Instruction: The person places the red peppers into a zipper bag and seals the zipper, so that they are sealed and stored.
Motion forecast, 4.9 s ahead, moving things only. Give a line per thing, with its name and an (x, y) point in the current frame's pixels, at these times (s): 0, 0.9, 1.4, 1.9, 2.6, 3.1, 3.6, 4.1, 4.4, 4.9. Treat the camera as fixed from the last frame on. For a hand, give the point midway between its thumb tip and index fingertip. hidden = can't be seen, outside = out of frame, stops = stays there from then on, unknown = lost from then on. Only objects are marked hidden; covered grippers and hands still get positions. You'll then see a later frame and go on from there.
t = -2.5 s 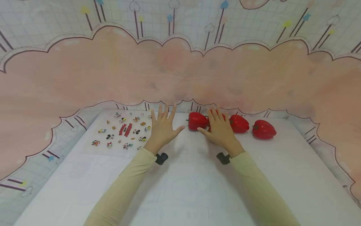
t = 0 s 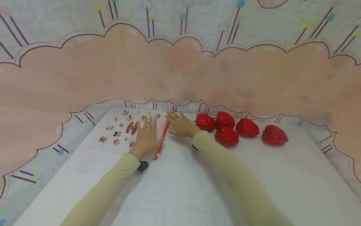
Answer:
clear zipper bag with cartoon prints and orange zip: (132, 133) (132, 133) (132, 133) (131, 133) (130, 135) (131, 136) (133, 138) (138, 141) (135, 144) (134, 144)
right hand: (164, 125) (158, 126) (156, 127) (155, 123) (160, 120) (159, 118) (164, 117) (170, 118) (167, 122) (165, 122)

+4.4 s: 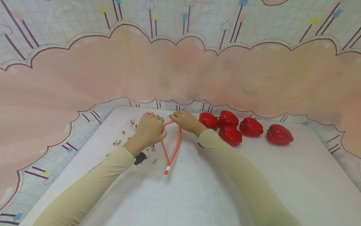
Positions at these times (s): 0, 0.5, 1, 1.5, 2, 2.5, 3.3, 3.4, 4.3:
right hand: (171, 121) (168, 121) (165, 119) (165, 118) (168, 118) (167, 117) (183, 113) (187, 114) (223, 121)

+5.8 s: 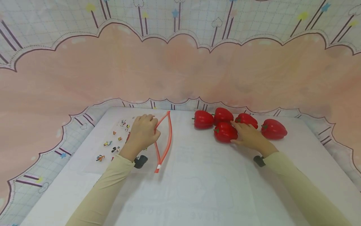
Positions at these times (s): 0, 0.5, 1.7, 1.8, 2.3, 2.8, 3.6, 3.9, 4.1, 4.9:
red bell pepper: (226, 132) (225, 132) (224, 134) (224, 134) (224, 133) (221, 128) (192, 126) (182, 128) (176, 129) (170, 132)
right hand: (228, 133) (227, 134) (226, 135) (226, 136) (227, 133) (223, 129) (196, 125) (185, 126) (180, 127) (171, 128)

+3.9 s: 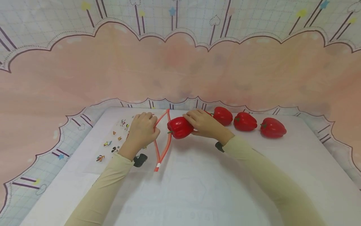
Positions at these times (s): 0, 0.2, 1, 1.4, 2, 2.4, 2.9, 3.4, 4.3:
red bell pepper: (180, 127) (175, 129) (168, 132) (169, 134) (167, 136) stops
right hand: (184, 126) (179, 127) (170, 128) (171, 130) (169, 134) (171, 134) (181, 127) (195, 118) (202, 118)

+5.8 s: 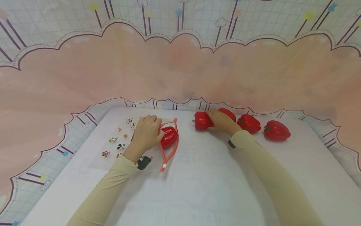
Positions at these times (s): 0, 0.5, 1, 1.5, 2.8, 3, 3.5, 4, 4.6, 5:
red bell pepper: (204, 121) (205, 121) (204, 122) (204, 123) (194, 131) (191, 133) (186, 134) (181, 134) (179, 134) (176, 135)
right hand: (204, 121) (204, 123) (205, 124) (206, 123) (196, 131) (193, 133) (187, 133) (182, 134) (180, 135) unknown

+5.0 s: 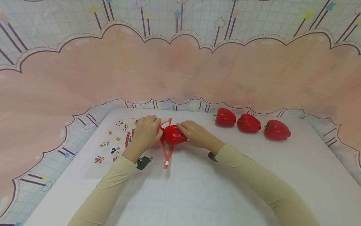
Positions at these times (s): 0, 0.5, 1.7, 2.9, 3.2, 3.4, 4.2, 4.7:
clear zipper bag with cartoon prints and orange zip: (131, 141) (134, 140) (139, 140) stops
red bell pepper: (176, 135) (173, 135) (174, 141) (169, 140) stops

